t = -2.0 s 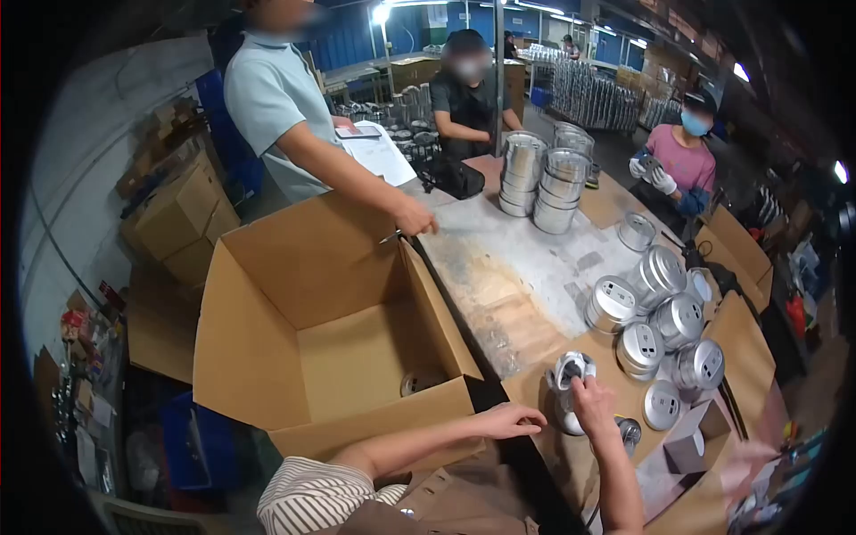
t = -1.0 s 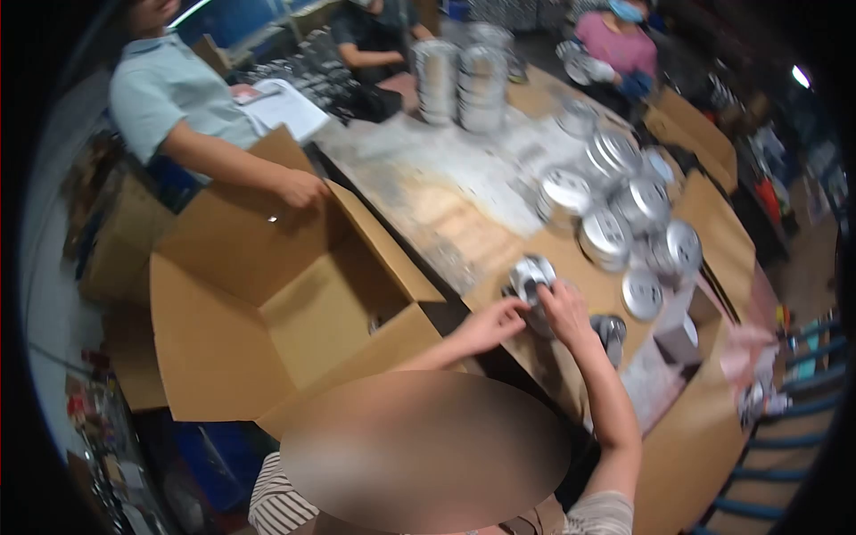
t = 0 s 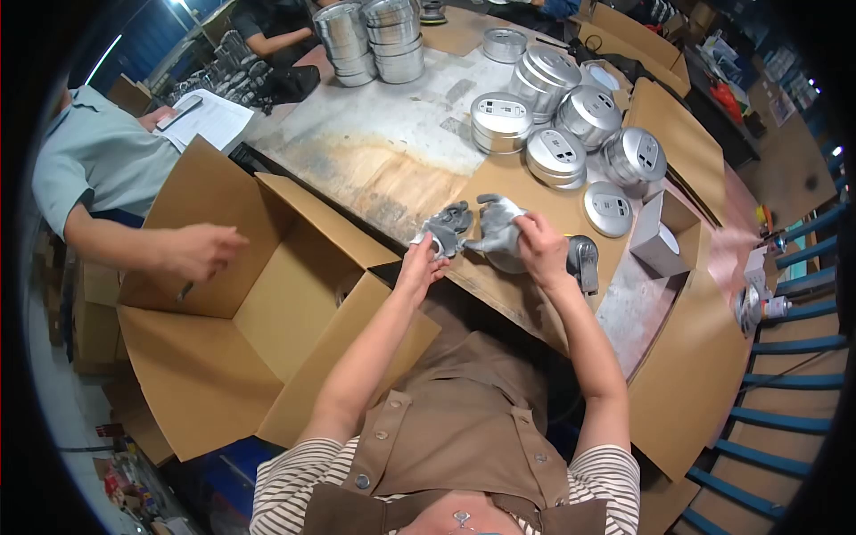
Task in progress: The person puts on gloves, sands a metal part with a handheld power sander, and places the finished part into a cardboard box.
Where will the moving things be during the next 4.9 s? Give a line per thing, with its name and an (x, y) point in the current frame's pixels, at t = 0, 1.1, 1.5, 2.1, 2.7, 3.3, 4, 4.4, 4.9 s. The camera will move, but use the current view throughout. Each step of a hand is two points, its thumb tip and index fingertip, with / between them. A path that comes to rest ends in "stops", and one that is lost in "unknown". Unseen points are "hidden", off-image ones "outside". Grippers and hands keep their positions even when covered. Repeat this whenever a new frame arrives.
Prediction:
left hand: (428, 231)/(433, 240) (448, 244)/(454, 249) (449, 244)/(457, 249) (450, 243)/(453, 249) (450, 244)/(454, 251) (444, 245)/(453, 249) (454, 225)/(459, 223) (497, 228)/(500, 223) (449, 250)/(458, 256)

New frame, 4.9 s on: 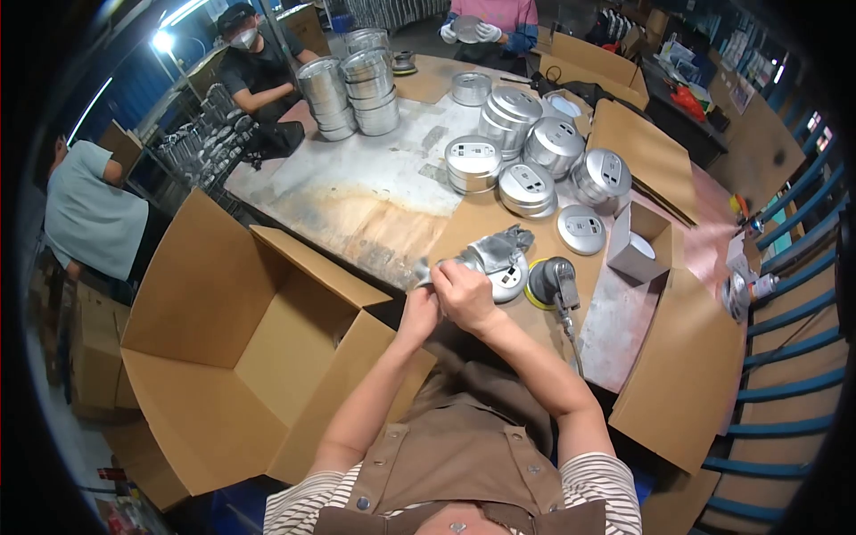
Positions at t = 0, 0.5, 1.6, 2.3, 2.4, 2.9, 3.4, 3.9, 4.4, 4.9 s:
left hand: (435, 284)/(444, 288) (415, 243)/(423, 224) (430, 257)/(464, 248) (414, 256)/(450, 244) (418, 252)/(461, 248) (474, 261)/(462, 237) (461, 265)/(424, 236) (470, 259)/(463, 235) (485, 299)/(485, 282) (493, 312)/(495, 301)
right hand: (438, 285)/(439, 277) (441, 299)/(446, 296) (445, 333)/(455, 330) (434, 357)/(441, 357) (436, 357)/(444, 355) (447, 314)/(455, 337) (443, 308)/(452, 324) (495, 257)/(502, 257) (503, 306)/(503, 296) (506, 324)/(505, 326)

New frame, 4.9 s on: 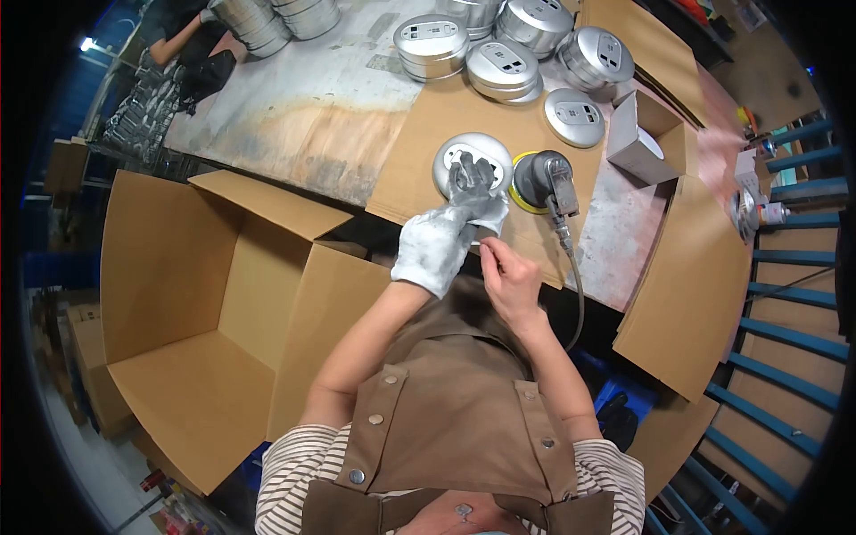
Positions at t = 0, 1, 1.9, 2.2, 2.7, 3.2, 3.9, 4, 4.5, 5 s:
left hand: (471, 229)/(472, 215) (468, 274)/(467, 262) (485, 283)/(484, 268) (491, 286)/(490, 270) (468, 253)/(463, 243) (486, 248)/(475, 261) (500, 226)/(497, 223) (514, 250)/(509, 244) (452, 205)/(447, 206) (456, 150)/(444, 139)
right hand: (488, 244)/(488, 246) (472, 188)/(437, 181) (493, 161)/(453, 154) (492, 149)/(454, 141) (445, 153)/(477, 109) (444, 171)/(469, 125) (565, 149)/(503, 108) (583, 157)/(519, 114) (493, 204)/(504, 185) (501, 198)/(515, 186)

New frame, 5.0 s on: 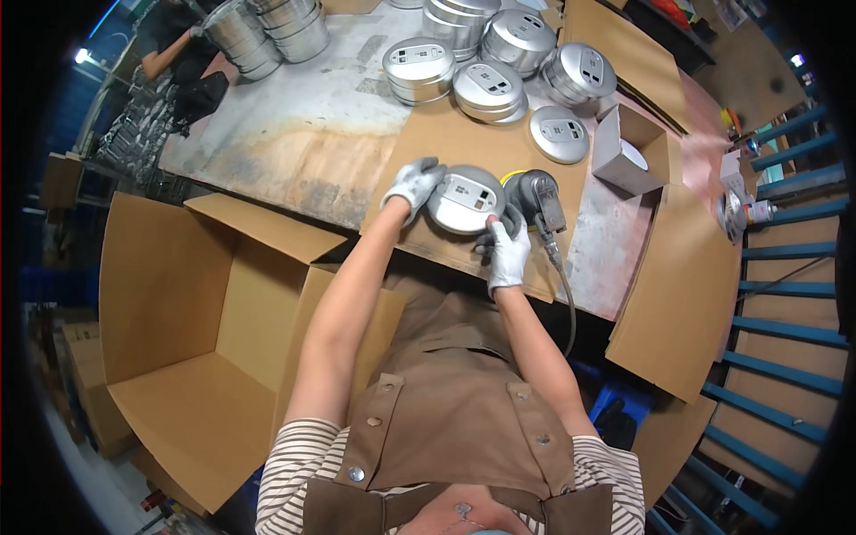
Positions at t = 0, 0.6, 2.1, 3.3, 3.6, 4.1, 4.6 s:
round silver metal cover with cutouts: (464, 199) (466, 260) (455, 249) (448, 247) (446, 250) stops
power sander with yellow pad: (534, 198) (534, 198) (454, 263) (525, 234) (499, 263) stops
left hand: (445, 173)/(434, 162) (432, 264)/(442, 259) (411, 252)/(444, 252) (443, 256)/(434, 248) stops
right hand: (490, 218)/(503, 206) (508, 242)/(526, 204) (464, 276)/(448, 244) (528, 247)/(539, 208) (506, 286)/(494, 255) (507, 290)/(490, 259) (504, 288)/(486, 258)

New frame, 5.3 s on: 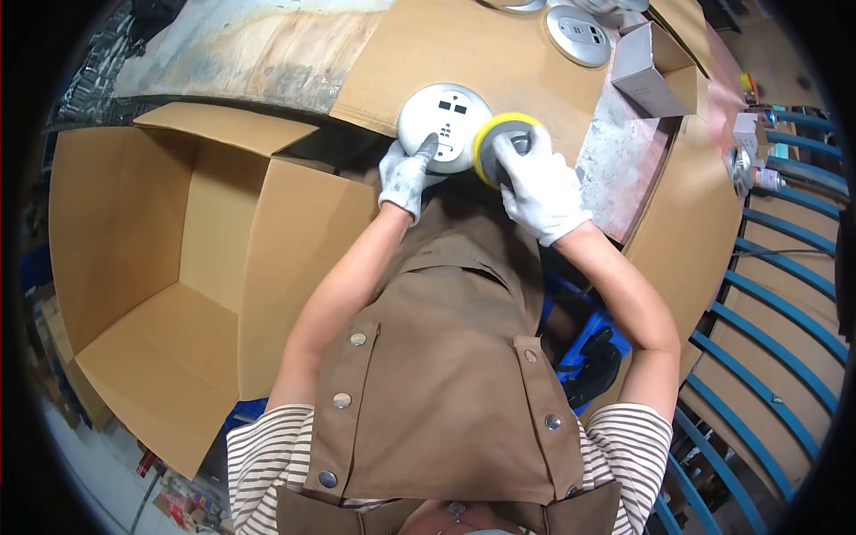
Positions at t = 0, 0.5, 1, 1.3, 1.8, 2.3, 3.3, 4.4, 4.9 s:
power sander with yellow pad: (510, 151) (510, 153) (509, 151) (504, 151) (509, 151) (512, 147) (514, 147) (508, 154) (537, 139)
right hand: (514, 182)/(496, 142) (514, 182)/(497, 144) (513, 178)/(495, 142) (511, 181)/(491, 143) (515, 180)/(499, 142) (517, 175)/(502, 134) (519, 177)/(502, 139) (515, 184)/(498, 147) (535, 166)/(526, 123)

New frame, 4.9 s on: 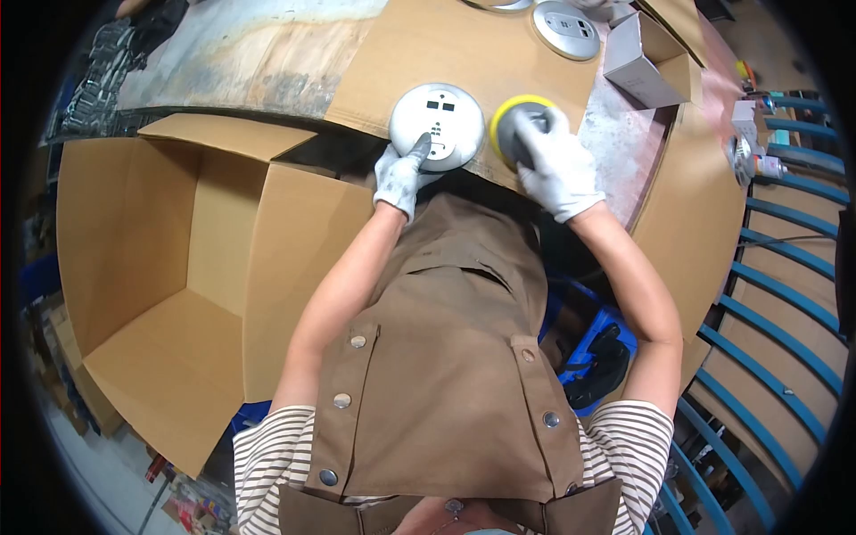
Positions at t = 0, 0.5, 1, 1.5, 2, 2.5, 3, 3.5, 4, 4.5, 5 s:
round silver metal cover with cutouts: (436, 127) (436, 127) (435, 127) (434, 129) (441, 139) (441, 138) (440, 139) (440, 138) (440, 141) (451, 173) (446, 177)
power sander with yellow pad: (527, 132) (494, 153) (494, 153) (538, 140) (520, 165) (502, 163) (481, 170) (515, 145) (544, 123) (550, 113) (553, 109)
left hand: (428, 136)/(418, 131) (426, 138)/(416, 133) (426, 136)/(414, 131) (415, 132)/(409, 129) (425, 143)/(416, 139) (427, 144)/(417, 143) (429, 145)/(419, 144) (429, 144)/(419, 143) (423, 148)/(420, 140) (417, 175)/(421, 151) (415, 178)/(419, 161)
right hand: (527, 160)/(515, 117) (505, 184)/(484, 145) (508, 179)/(494, 135) (541, 155)/(567, 106) (525, 187)/(534, 136) (512, 188)/(495, 149) (491, 198)/(468, 155) unknown

